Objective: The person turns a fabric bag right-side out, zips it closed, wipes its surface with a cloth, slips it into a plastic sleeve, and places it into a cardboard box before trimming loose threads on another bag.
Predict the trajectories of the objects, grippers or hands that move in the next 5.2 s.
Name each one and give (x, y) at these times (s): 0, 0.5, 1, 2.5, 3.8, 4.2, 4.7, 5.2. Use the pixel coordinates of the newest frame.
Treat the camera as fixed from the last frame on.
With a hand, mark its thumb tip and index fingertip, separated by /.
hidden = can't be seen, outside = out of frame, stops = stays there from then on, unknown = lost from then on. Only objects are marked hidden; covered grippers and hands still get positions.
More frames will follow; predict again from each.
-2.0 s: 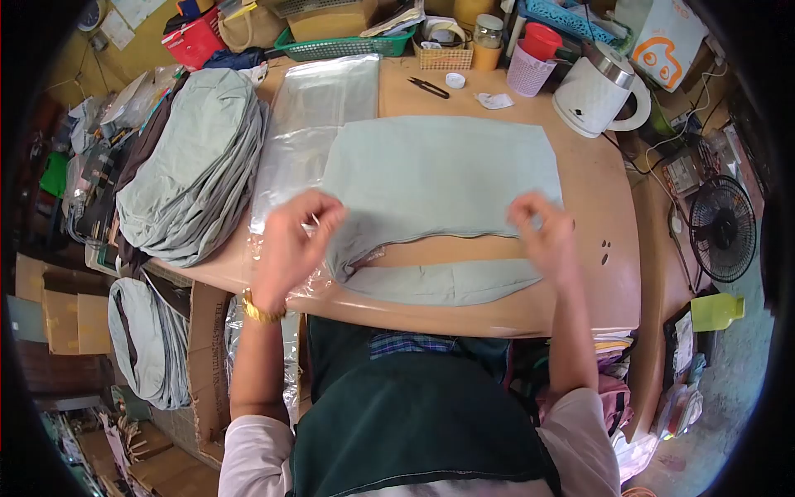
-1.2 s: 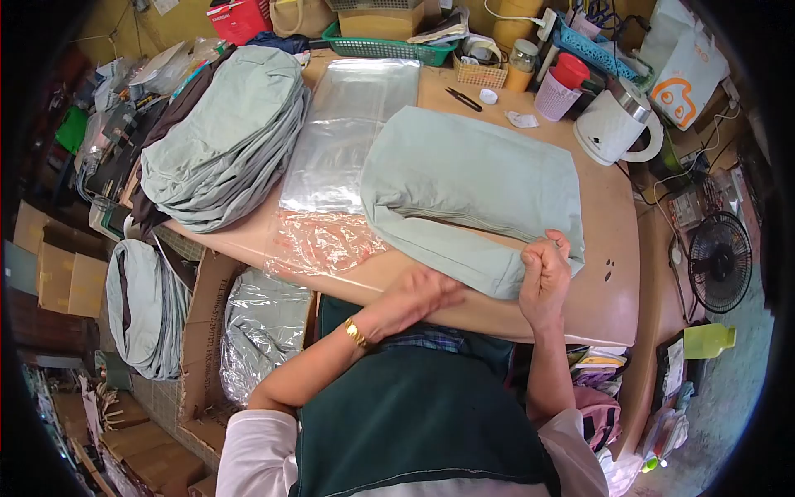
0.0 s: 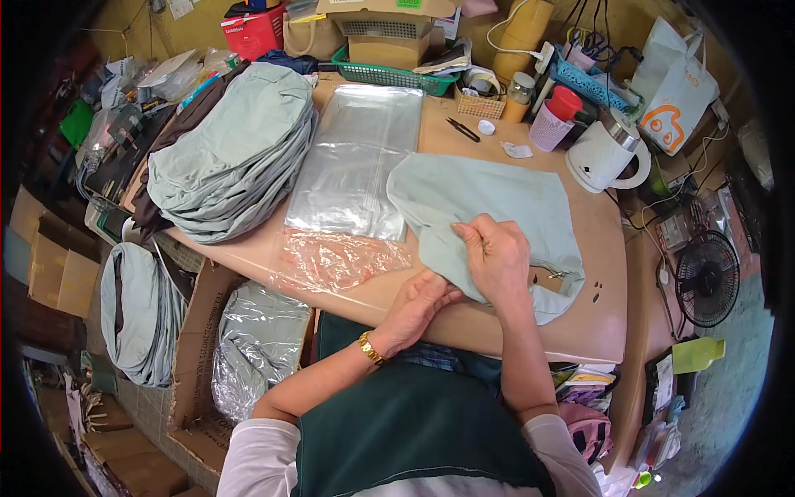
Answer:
pale green fabric shoulder bag: (484, 214) (480, 210) (474, 208) (481, 210) (502, 206) (508, 211) (501, 233) (475, 253)
left hand: (440, 265)/(453, 281) (415, 247)/(436, 246) (393, 243)/(410, 236) (447, 267)/(452, 249) (535, 265)/(516, 266) (508, 300)/(494, 276) (426, 276)/(408, 272) (409, 187)/(401, 175)
right hand: (459, 233)/(471, 233) (473, 269)/(491, 280) (493, 281)/(504, 285) (482, 292)/(491, 291) (529, 288)/(523, 295) (544, 293)/(532, 288) (527, 298)/(535, 300) (570, 219)/(568, 220)

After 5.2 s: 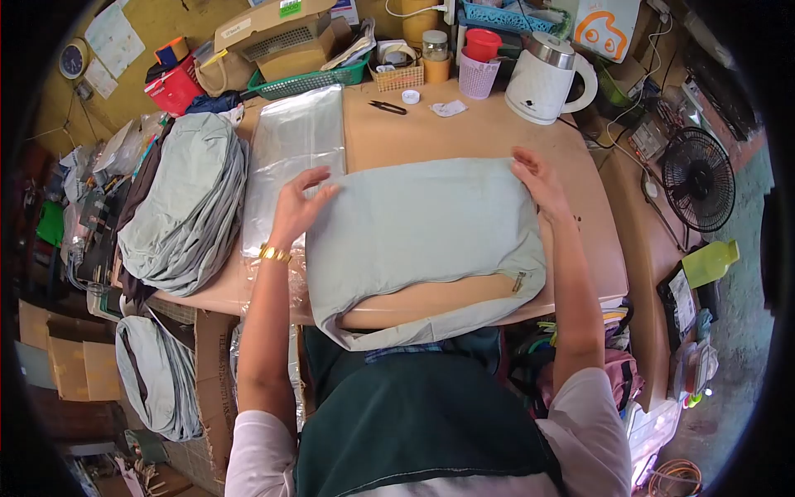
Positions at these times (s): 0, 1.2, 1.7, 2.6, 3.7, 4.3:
pale green fabric shoulder bag: (425, 226) (405, 224) (408, 227) (410, 223) (401, 219) (400, 219)
left hand: (332, 185)/(325, 176) (349, 290)/(343, 286) outside/(71, 441) (321, 179)/(322, 188) (316, 275)/(308, 256) (303, 244)/(301, 244)
right hand: (516, 160)/(515, 161) (474, 288)/(463, 236) (519, 182)/(519, 180) (493, 160)/(492, 166) (514, 246)/(518, 236) (509, 214)/(513, 214)

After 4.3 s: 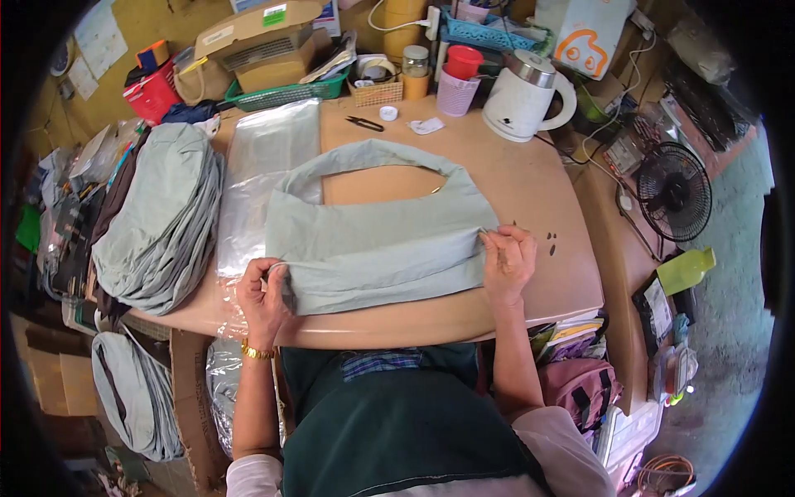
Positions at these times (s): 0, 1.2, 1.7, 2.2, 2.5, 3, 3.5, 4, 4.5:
pale green fabric shoulder bag: (379, 242) (373, 261) (361, 270) (372, 269) (389, 261) (387, 251) (382, 244) (379, 260) (380, 257)
left hand: (280, 266)/(279, 266) (289, 330)/(292, 332) (303, 317)/(313, 332) (341, 309)/(333, 276) (314, 304)/(315, 298) (324, 316)/(324, 276) (355, 269)/(326, 228) (354, 292)/(320, 252) (373, 265)/(348, 223)
right hand: (488, 236)/(492, 236) (406, 248)/(416, 236) (281, 276)/(299, 272) (421, 305)/(422, 268) (492, 294)/(497, 285) (494, 285)/(493, 270) (423, 265)/(437, 222) (425, 279)/(454, 234) (408, 261)/(426, 217)

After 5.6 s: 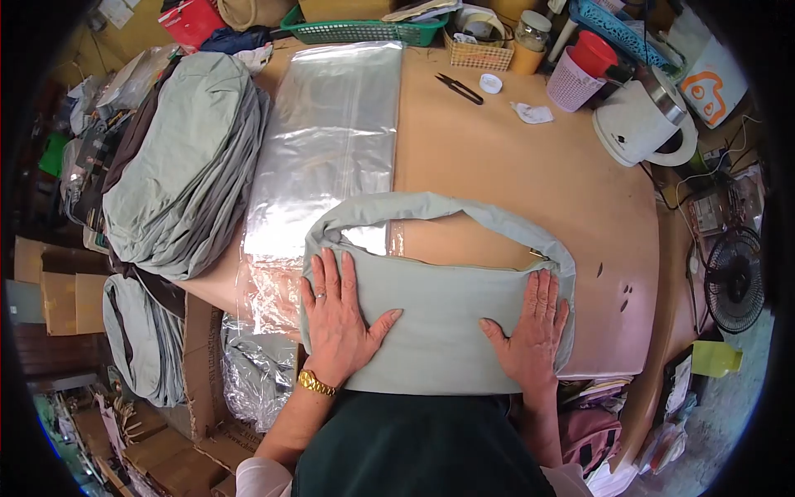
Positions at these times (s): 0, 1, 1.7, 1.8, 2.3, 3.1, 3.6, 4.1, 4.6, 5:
pale green fabric shoulder bag: (437, 317) (455, 317) (445, 304) (444, 303) (443, 297) (435, 311) stops
small white wiping cloth: (532, 113) (532, 113) (532, 113) (532, 113) (526, 121) (452, 265) (450, 264) (433, 258) (455, 268) (471, 265)
left hand: (395, 314)/(344, 256) (329, 229)/(372, 225) (456, 328)/(452, 272) (458, 331)/(454, 272) (454, 334)/(459, 277) (454, 348)/(454, 280) (455, 350)/(452, 282) stops
right hand: (486, 321)/(541, 277) (601, 261)/(559, 233) (468, 228)/(466, 226) (500, 176)/(497, 187) (541, 127)/(543, 118) (469, 279)/(466, 273) (465, 278)/(462, 270) (452, 268)/(443, 264) (473, 279)/(471, 275) (490, 272)/(489, 267)

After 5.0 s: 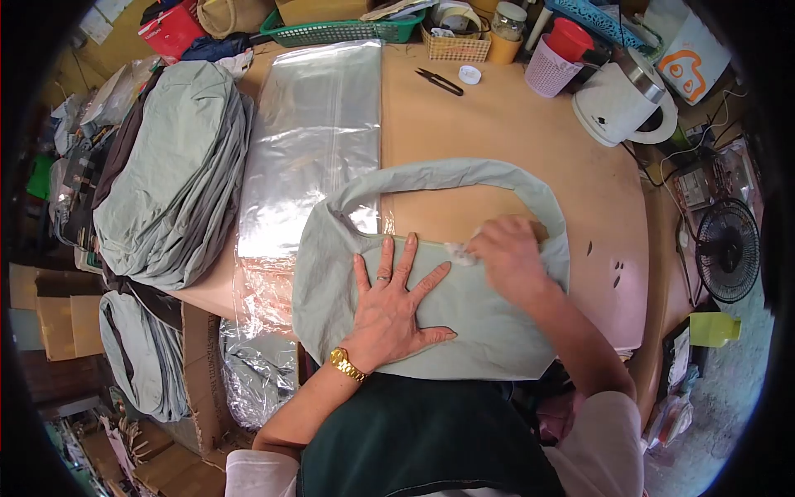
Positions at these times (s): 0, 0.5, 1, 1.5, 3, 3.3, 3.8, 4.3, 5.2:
pale green fabric shoulder bag: (430, 298) (429, 302) (430, 307) (431, 286) (487, 247) stops
small white wiping cloth: (462, 252) (486, 225) (438, 266) (506, 66) stops
clear plastic sleeve: hidden hidden hidden hidden (259, 196) (276, 201) (281, 195) (282, 176) (286, 177)
left hand: (453, 334)/(442, 271) (424, 309)/(431, 279) (423, 318)/(434, 282) (374, 228)/(349, 178) (264, 240)/(242, 215) (274, 237)/(261, 216) (272, 209)/(263, 207) (254, 230)/(245, 210) (244, 281)/(246, 268)
right hand: (482, 256)/(481, 252) (498, 230)/(495, 223) (453, 262)/(449, 263) (483, 271)/(500, 224) (212, 299)/(221, 296) (267, 387)/(269, 378) (270, 370)/(265, 361) (258, 196)/(260, 186) (241, 236)/(249, 189)

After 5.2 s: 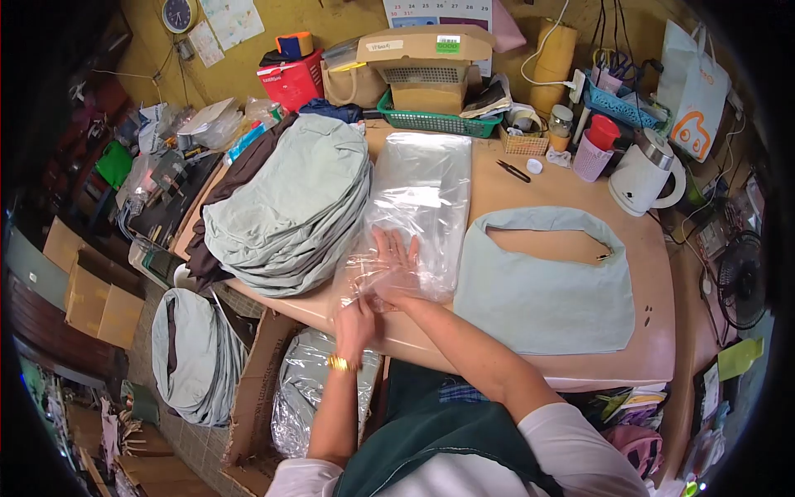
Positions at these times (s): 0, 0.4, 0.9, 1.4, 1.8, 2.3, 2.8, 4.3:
clear plastic sleeve: (410, 224) (406, 241) (355, 301) (244, 430) (446, 367) (479, 352) (475, 358) (453, 359)
left hand: (359, 297)/(359, 290) (353, 306)/(352, 308) (276, 387)/(283, 396) (336, 406)/(339, 412) (457, 320)/(438, 279) (497, 341)/(487, 299) (477, 309)/(463, 293) (471, 292)/(469, 292)
right hand: (365, 261)/(377, 227) (364, 327)/(363, 292) (370, 282)/(383, 253) (352, 380)/(341, 396) (542, 330)/(535, 326) (500, 309)/(509, 296) (530, 294)/(542, 300) (488, 310)/(500, 311)

